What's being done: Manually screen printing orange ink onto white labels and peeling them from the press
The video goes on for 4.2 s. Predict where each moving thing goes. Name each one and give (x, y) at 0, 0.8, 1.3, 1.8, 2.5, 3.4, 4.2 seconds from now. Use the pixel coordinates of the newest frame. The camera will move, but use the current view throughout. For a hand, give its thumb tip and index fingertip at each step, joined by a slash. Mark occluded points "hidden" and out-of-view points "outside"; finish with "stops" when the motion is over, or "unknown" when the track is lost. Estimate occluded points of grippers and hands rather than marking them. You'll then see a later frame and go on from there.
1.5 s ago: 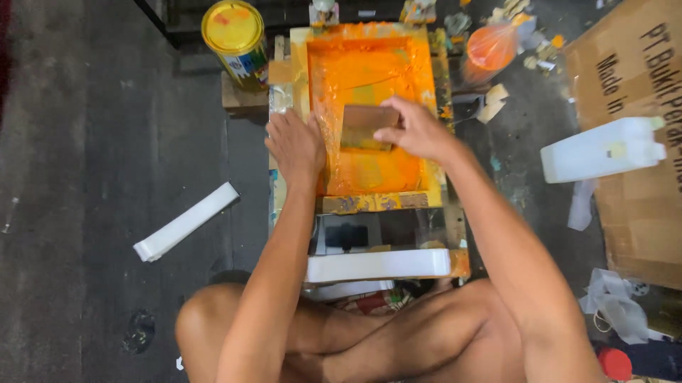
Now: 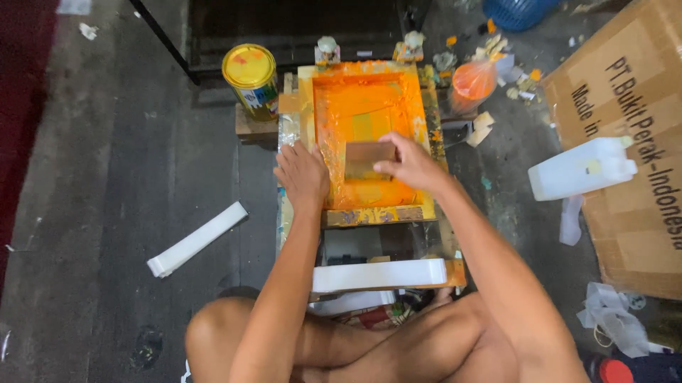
brown wooden squeegee: (370, 157) (372, 183) (377, 184) (372, 129) (381, 190) (369, 131) (378, 181)
left hand: (315, 146)/(302, 148) (315, 142)/(304, 146) (321, 166)/(308, 168) (316, 131)/(303, 134) (321, 159)/(309, 164) (316, 131)/(305, 135) (319, 159)/(307, 161)
right hand: (376, 169)/(377, 145) (375, 186)/(376, 174) (384, 199)/(382, 178) (378, 138)/(381, 124) (388, 199)/(390, 183) (374, 145)/(377, 122) (384, 191)/(382, 175)

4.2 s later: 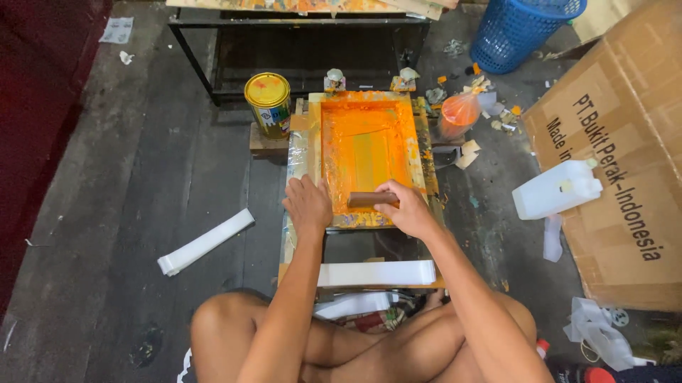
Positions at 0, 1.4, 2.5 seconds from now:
brown wooden squeegee: (373, 199) (369, 201) (367, 164)
left hand: (321, 178)/(310, 180) (319, 175)/(307, 175) (320, 157)/(309, 160)
right hand: (377, 208)/(376, 193) (375, 208)/(374, 196) (370, 171)/(372, 159)

